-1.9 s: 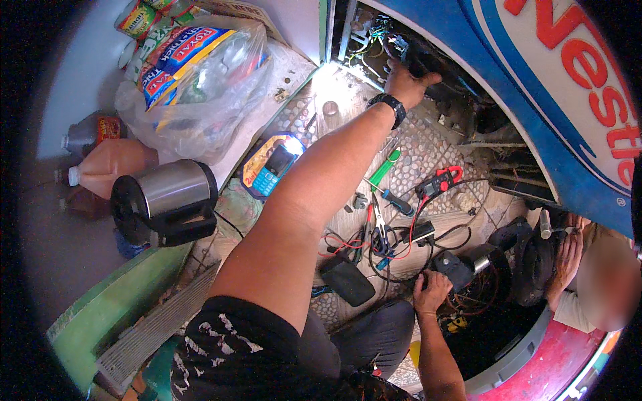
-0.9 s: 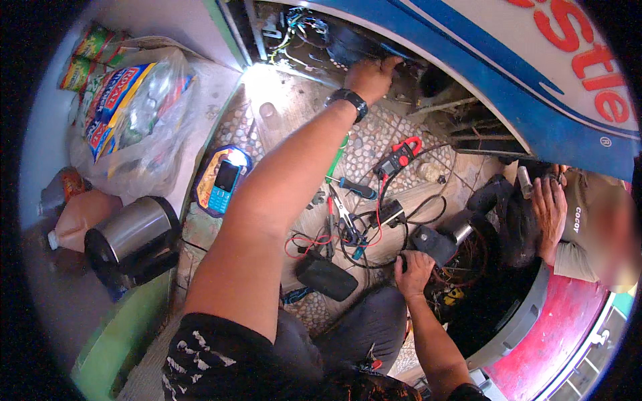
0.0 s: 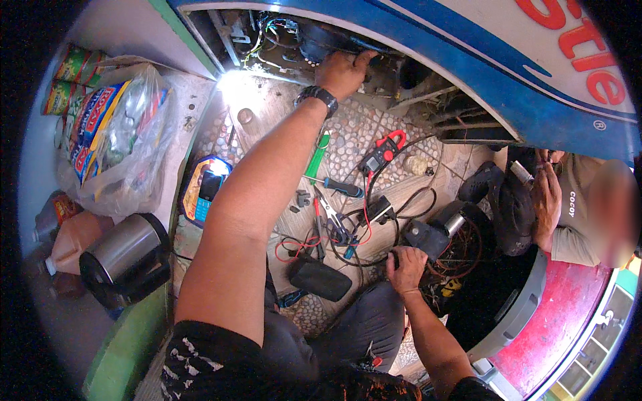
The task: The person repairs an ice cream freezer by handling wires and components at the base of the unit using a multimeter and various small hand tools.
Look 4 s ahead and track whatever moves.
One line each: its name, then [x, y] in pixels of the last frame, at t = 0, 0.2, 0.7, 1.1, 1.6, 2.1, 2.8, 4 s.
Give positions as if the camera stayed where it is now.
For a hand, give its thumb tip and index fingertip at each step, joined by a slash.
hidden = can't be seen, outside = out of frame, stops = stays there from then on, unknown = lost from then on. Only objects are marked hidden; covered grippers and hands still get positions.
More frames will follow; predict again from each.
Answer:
left hand: [371, 53]/[361, 65] [372, 54]/[362, 66] [363, 59]/[367, 55] [377, 55]/[363, 67] [360, 88]/[350, 104] [338, 151]/[328, 154] unknown

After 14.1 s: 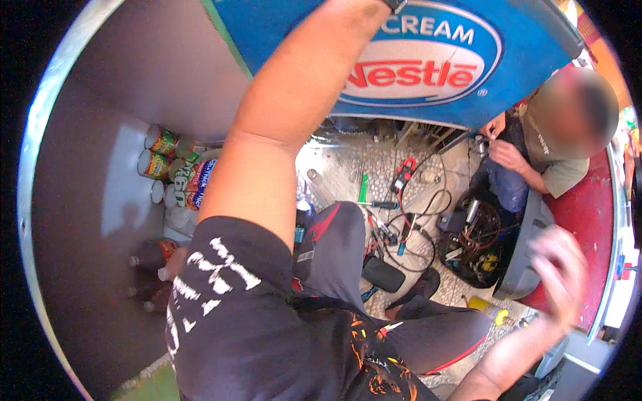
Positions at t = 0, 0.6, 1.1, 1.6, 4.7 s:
left hand: outside outside outside outside [403, 26]/[409, 8]
right hand: [544, 259]/[541, 249] [528, 347]/[533, 327] [521, 359]/[529, 338] [541, 368]/[557, 335] [409, 242]/[401, 241]

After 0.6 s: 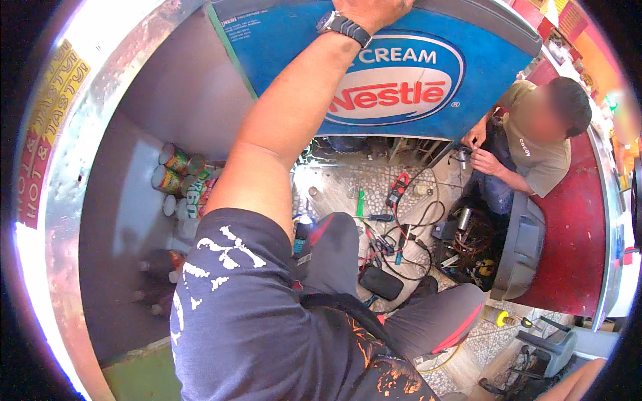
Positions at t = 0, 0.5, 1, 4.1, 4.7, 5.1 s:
left hand: outside outside outside [366, 56]/[372, 40] [322, 154]/[323, 152] [324, 142]/[325, 139]
right hand: [513, 314]/[516, 296] [510, 328]/[514, 308] [524, 320]/[532, 286] [401, 250]/[393, 249] [390, 240]/[386, 233] [383, 221]/[381, 212]

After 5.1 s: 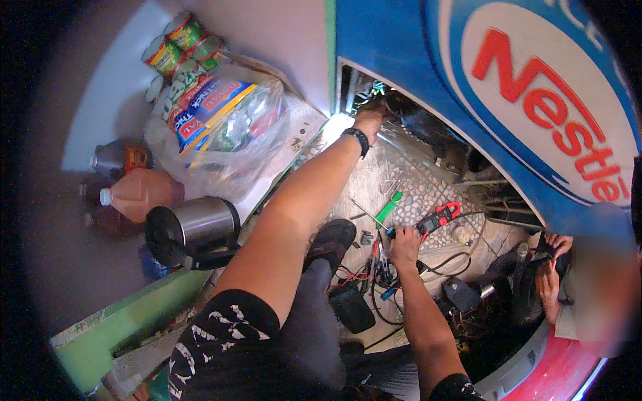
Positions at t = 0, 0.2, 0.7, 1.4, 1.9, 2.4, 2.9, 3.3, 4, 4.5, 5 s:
blue and black screwdriver: [389, 232] [390, 231] [383, 166] [378, 150] [379, 146] [385, 145] [384, 229] [380, 253] [377, 249] stops
left hand: [385, 103]/[387, 100] [377, 107]/[378, 104] [381, 117]/[385, 105] [377, 122]/[387, 100] [392, 112]/[394, 90] [377, 118]/[382, 105] [379, 101]/[383, 99] [397, 100]/[400, 98] [383, 106]/[391, 90] [381, 107]/[392, 91] [376, 109]/[392, 94]
right hand: [395, 239]/[399, 228] [393, 240]/[399, 231] [386, 168]/[377, 170] [382, 150]/[368, 149] [385, 146]/[367, 144] [388, 146]/[369, 145] [381, 232]/[384, 232] [377, 257]/[386, 254] [375, 254]/[382, 248] stops

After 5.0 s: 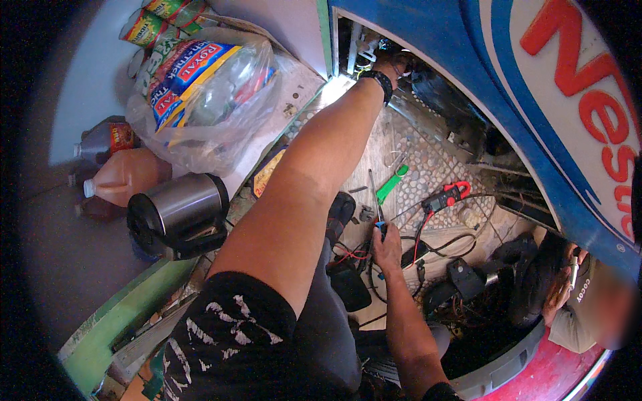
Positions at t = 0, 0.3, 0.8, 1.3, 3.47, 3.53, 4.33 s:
bundle of compressor wires with connector: [399, 58] [396, 56] [393, 63] [387, 72] [366, 56] [360, 53] [365, 56]
left hand: [388, 71]/[408, 57] [385, 71]/[404, 56] [388, 73]/[392, 63] [385, 63]/[393, 62] [368, 54]/[373, 51] [353, 49]/[359, 46] [363, 60]/[366, 56]
right hand: [377, 229]/[386, 223] [376, 229]/[385, 221] [376, 228]/[386, 222] [383, 227]/[394, 218] [380, 223]/[390, 213] stops

